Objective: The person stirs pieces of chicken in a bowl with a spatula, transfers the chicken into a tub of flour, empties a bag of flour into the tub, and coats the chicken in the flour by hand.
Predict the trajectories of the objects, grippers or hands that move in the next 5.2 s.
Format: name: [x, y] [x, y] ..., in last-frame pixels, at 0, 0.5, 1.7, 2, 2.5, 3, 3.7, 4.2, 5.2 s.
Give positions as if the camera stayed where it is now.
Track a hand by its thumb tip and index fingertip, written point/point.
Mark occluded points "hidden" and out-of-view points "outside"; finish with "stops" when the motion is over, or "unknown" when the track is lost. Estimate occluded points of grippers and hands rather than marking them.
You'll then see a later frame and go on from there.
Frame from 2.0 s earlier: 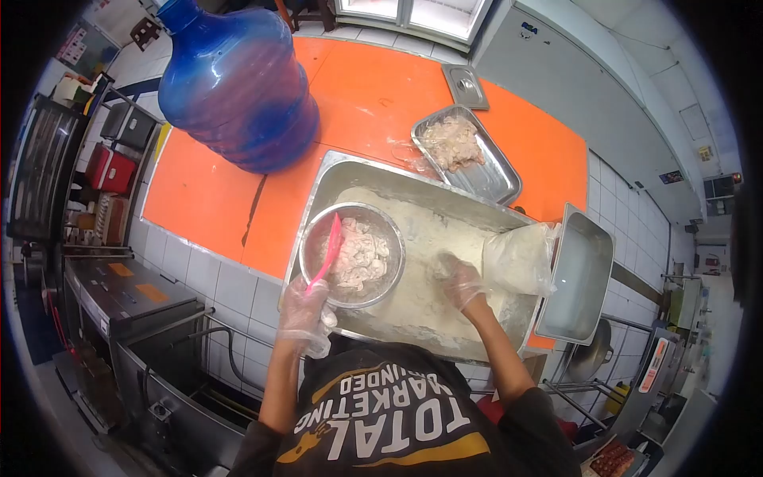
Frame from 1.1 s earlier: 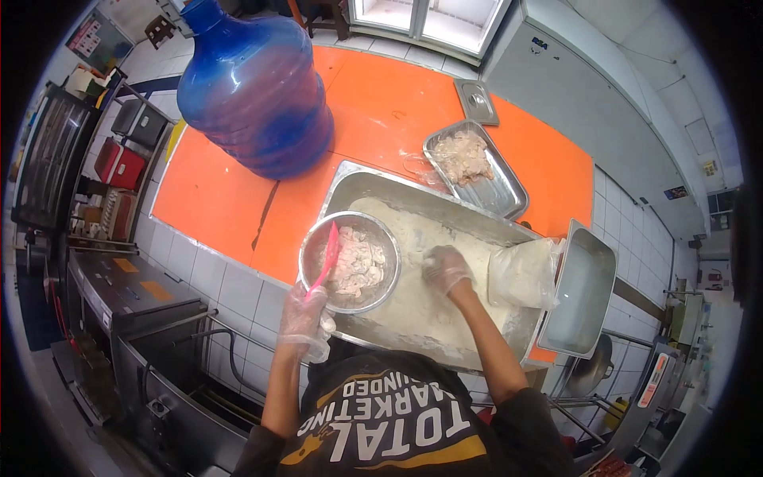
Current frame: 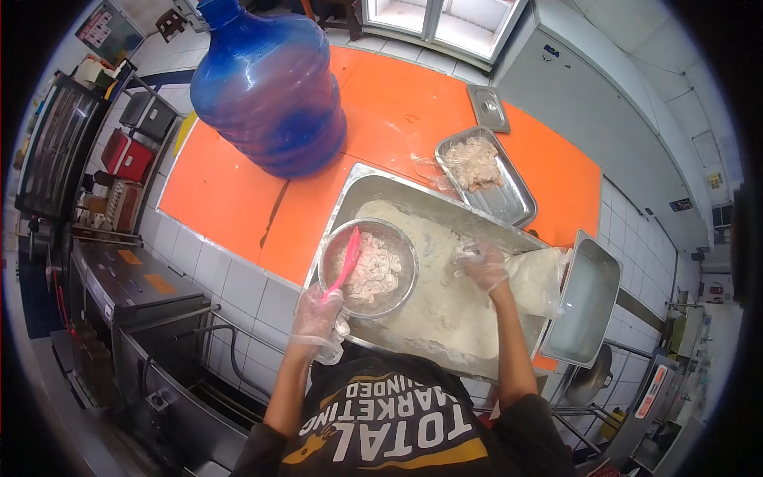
flour-coated chicken piece: [466, 250] [413, 263] hidden hidden hidden hidden hidden hidden hidden
right hand: [460, 259]/[465, 253] [446, 268]/[444, 249] [418, 310]/[427, 286] [438, 293]/[444, 279] [439, 311]/[449, 303] [453, 291]/[456, 281] [442, 294]/[445, 291] [415, 290]/[418, 264] [412, 333]/[403, 326]

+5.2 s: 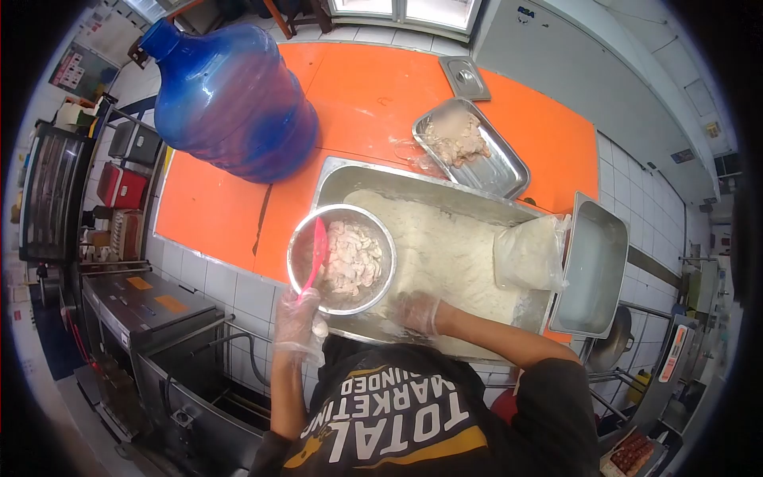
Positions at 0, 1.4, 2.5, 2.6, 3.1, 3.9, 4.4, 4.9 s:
round steel bowl of chicken pieces: [341, 259] [323, 252] [320, 254] [320, 255] [319, 256] [323, 256] [325, 255] [335, 251]
pink spatula: [317, 253] [296, 249] [293, 253] [293, 254] [294, 255] [298, 255] [302, 254] [313, 247]
left hand: [314, 291]/[317, 283] [305, 290]/[303, 285] [302, 290]/[300, 284] [302, 289]/[300, 283] [302, 291]/[301, 282] [306, 290]/[305, 279] [306, 287]/[307, 281] [313, 280]/[315, 275]
right hand: [405, 318]/[395, 311] [377, 263]/[377, 234] [396, 287]/[380, 275] [398, 299]/[382, 280] [393, 295]/[380, 271] [424, 304]/[414, 296] [399, 272]/[398, 268] [399, 232]/[400, 224]

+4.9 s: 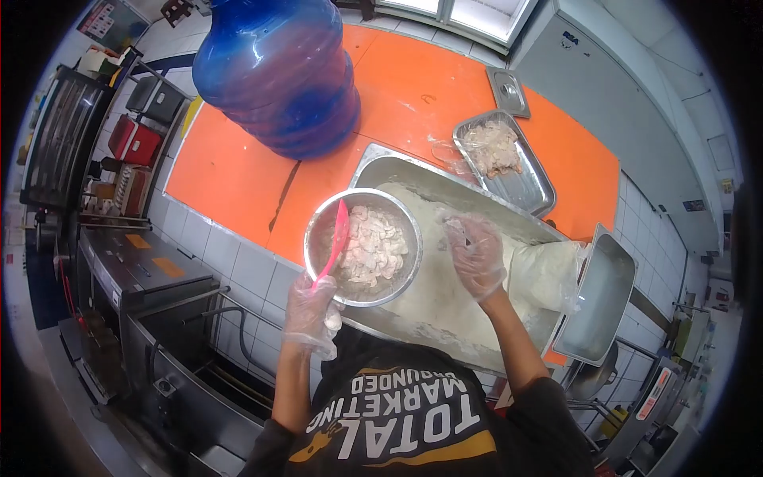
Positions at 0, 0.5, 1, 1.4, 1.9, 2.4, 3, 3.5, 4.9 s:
round steel bowl of chicken pieces: [362, 247] [365, 245] [368, 240] [369, 234] [371, 233] [370, 236] [352, 226] [357, 229] [362, 225]
pink spatula: [337, 238] [342, 237] [345, 234] [345, 227] [348, 225] [349, 227] [324, 220] [331, 224] [337, 219]
left hand: [331, 277]/[334, 271] [336, 274]/[337, 271] [338, 270]/[340, 260] [338, 265]/[341, 255] [337, 265]/[341, 260] [336, 267]/[340, 263] [322, 261]/[324, 256] [330, 264]/[332, 259] [335, 256]/[336, 251]
right hand: [442, 238]/[443, 229] [435, 271]/[437, 265] [456, 273]/[461, 267] [451, 301]/[452, 292] [479, 270]/[478, 244] [441, 271]/[438, 258] [418, 288]/[417, 252] [425, 288]/[421, 259] [423, 279]/[429, 240]

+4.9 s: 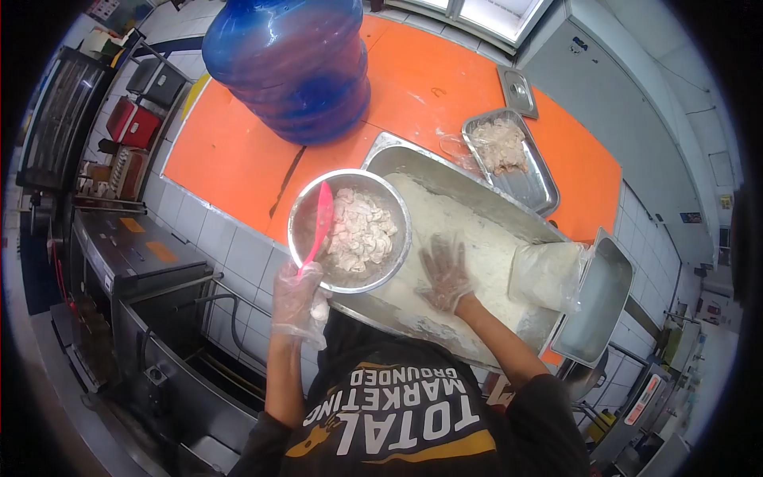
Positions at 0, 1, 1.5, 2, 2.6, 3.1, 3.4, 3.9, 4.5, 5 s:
round steel bowl of chicken pieces: [349, 230] [359, 225] [365, 221] [360, 219] [362, 218] [363, 218] [362, 219] [360, 217] [351, 220] [345, 219]
pink spatula: [322, 222] [335, 217] [342, 210] [332, 207] [333, 209] [340, 208] [338, 211] [329, 211] [317, 215] [310, 215]
left hand: [318, 263]/[320, 257] [327, 257]/[330, 254] [327, 247]/[331, 237] [326, 253]/[328, 246] [327, 253]/[328, 249] [329, 248]/[332, 241] [329, 252]/[332, 242] [325, 253]/[325, 247] [323, 263]/[319, 250] [321, 264]/[318, 252]
right hand: [416, 292]/[423, 250] [453, 264]/[458, 259] [457, 262]/[471, 226] [412, 267]/[401, 249] [407, 258]/[410, 239] [454, 254]/[455, 239] [460, 248]/[471, 214] [417, 276]/[421, 237] [395, 230]/[396, 200] [395, 219]/[394, 189]

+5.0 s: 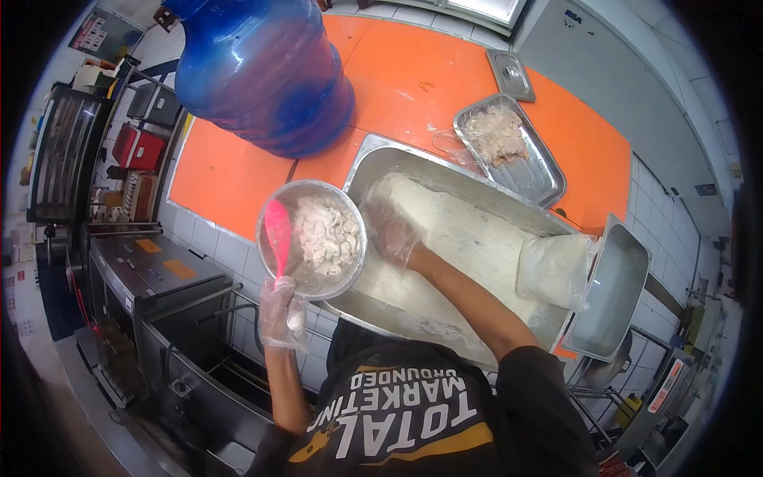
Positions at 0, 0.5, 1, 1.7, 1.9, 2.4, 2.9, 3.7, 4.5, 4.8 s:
round steel bowl of chicken pieces: [311, 240] [313, 239] [312, 240] [314, 239] [315, 240] [314, 241] [325, 239] [274, 223] [279, 250] [279, 250]
pink spatula: [279, 238] [280, 237] [280, 238] [282, 235] [283, 235] [284, 236] [306, 227] [274, 223] [264, 250] [263, 267]
left hand: [290, 283]/[289, 272] [291, 283]/[290, 275] [290, 282]/[287, 276] [291, 284]/[286, 280] [289, 283]/[288, 273] [289, 283]/[288, 272] [291, 275]/[289, 268] [255, 250]/[259, 248] [252, 281]/[243, 278] [424, 338]/[427, 320]
right hand: [372, 235]/[369, 206] [386, 297]/[373, 289] [423, 306]/[415, 293] [420, 305]/[416, 266] [413, 290]/[422, 248] [429, 285]/[435, 250] [460, 317]/[462, 306] [457, 323]/[459, 322] [430, 334]/[427, 319] [436, 340]/[433, 334]

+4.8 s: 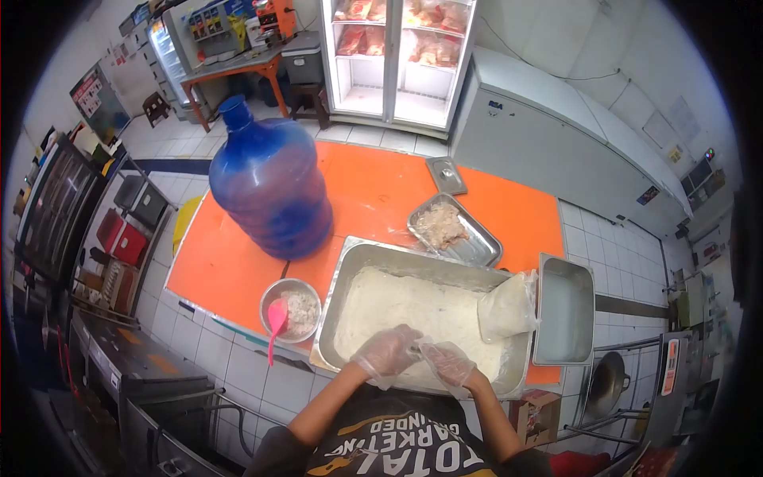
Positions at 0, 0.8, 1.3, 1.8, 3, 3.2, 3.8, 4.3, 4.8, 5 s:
round steel bowl of chicken pieces: [291, 310] [291, 310] [291, 310] [291, 310] [291, 310] [291, 310] [291, 320] [293, 320] [268, 322] [309, 325]
pink spatula: [275, 326] [275, 326] [275, 326] [275, 326] [275, 326] [275, 326] [277, 328] [278, 324] [248, 323] [278, 325]
left hand: [417, 351]/[416, 339] [418, 340]/[415, 339] [395, 334]/[389, 320] [432, 372]/[426, 363] [404, 405]/[408, 398] [356, 384]/[361, 380] [276, 337]/[277, 347] [281, 337]/[286, 346] [259, 344]/[263, 350] [305, 352]/[304, 352]
right hand: [426, 348]/[423, 353] [460, 380]/[453, 363] [459, 350]/[445, 346] [449, 335]/[431, 328] [427, 330]/[423, 328] [405, 370]/[407, 363] [391, 340]/[402, 337] [455, 369]/[461, 370] [469, 364]/[471, 360] [519, 366]/[511, 362]

